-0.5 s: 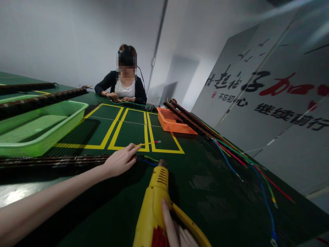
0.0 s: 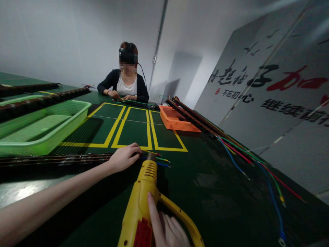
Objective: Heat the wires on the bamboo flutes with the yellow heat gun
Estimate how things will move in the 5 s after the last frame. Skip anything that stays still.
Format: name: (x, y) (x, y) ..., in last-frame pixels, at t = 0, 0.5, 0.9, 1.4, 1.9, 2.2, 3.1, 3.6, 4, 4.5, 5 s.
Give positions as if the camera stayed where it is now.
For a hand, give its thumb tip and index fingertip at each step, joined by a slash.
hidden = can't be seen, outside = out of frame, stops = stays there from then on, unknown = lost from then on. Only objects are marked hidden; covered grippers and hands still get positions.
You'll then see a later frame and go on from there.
yellow heat gun: (142, 204) (140, 208) (141, 207) (165, 207) (158, 207) (138, 209) (159, 208) (152, 208) (152, 207) (153, 207) (164, 206)
dark flute-like bar with colored wires: (64, 162) (67, 161) (67, 161) (68, 161) (71, 161) (73, 160) (71, 159) stops
left hand: (139, 154)/(141, 156) (141, 154)/(146, 155) (141, 154)/(146, 154) (144, 155)/(146, 154) (146, 149)/(147, 155) stops
right hand: (157, 227)/(148, 196) (155, 230)/(146, 194) (153, 233)/(148, 197) (173, 235)/(177, 191) (164, 228)/(170, 192) (154, 227)/(145, 195) (161, 229)/(171, 191) (144, 232)/(163, 191) unknown

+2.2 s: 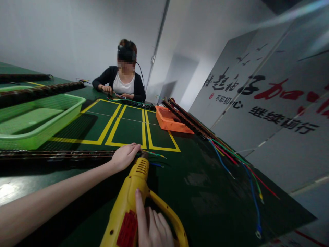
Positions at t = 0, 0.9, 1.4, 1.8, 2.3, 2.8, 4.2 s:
yellow heat gun: (130, 204) (151, 203) (144, 203) (144, 203) (145, 203) (156, 202) (141, 205)
right hand: (145, 222)/(137, 191) (151, 224)/(163, 188) (135, 226)/(155, 188) unknown

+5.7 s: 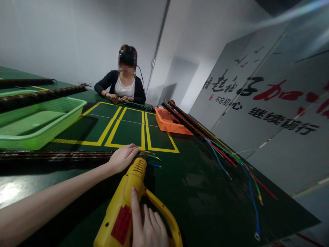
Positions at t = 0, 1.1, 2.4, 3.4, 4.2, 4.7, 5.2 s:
yellow heat gun: (125, 204) (123, 203) (141, 202) (130, 210) (118, 212) (126, 208) (144, 199)
dark flute-like bar with colored wires: (66, 156) (63, 156) (57, 158) stops
left hand: (139, 148)/(140, 154) (123, 150)/(123, 152) (126, 151)/(125, 151) (127, 153)/(127, 153) stops
right hand: (107, 244)/(135, 189) (104, 228)/(134, 188) outside/(150, 186) outside/(139, 191) outside/(130, 193) outside/(137, 191) outside/(153, 187)

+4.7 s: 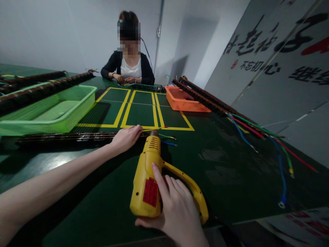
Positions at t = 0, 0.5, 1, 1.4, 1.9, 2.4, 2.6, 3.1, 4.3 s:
yellow heat gun: (148, 176) (162, 170) (142, 180) (150, 179) (166, 172) (131, 193) (127, 197) (105, 195) (106, 184)
dark flute-like bar with colored wires: (82, 139) (83, 138) (84, 138) (83, 138) (83, 138) (82, 138) (82, 138) (80, 138) (142, 117)
left hand: (142, 132)/(141, 131) (142, 133)/(141, 133) (142, 133)/(141, 133) (142, 133)/(142, 133) (143, 134)/(144, 133) (138, 135)/(142, 130) (125, 136)/(130, 128) (102, 142)/(107, 134) (100, 149)/(111, 145)
right hand: (133, 222)/(155, 162) (149, 206)/(171, 160) (121, 227)/(152, 164) (132, 229)/(158, 165) (153, 205)/(176, 161) (144, 209)/(139, 175) (146, 212)/(133, 181) (107, 225)/(109, 185) (181, 109)/(186, 95)

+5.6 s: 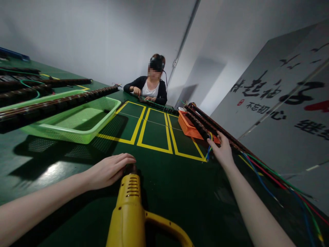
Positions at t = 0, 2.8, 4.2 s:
yellow heat gun: (129, 218) (129, 218) (173, 236)
dark flute-like bar with colored wires: (198, 125) (208, 132) (208, 132)
long dark flute-like bar with colored wires: (56, 105) hidden (71, 151)
right hand: (208, 139)/(217, 132) (207, 236)/(198, 221) outside/(206, 242)

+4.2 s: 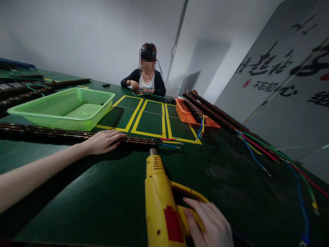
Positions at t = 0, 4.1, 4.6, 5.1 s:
long dark flute-like bar with colored wires: (69, 137) (75, 131) (73, 135) (63, 137)
left hand: (120, 142)/(126, 136) (147, 152)/(156, 144) (147, 150)/(155, 145) (151, 146)/(154, 144)

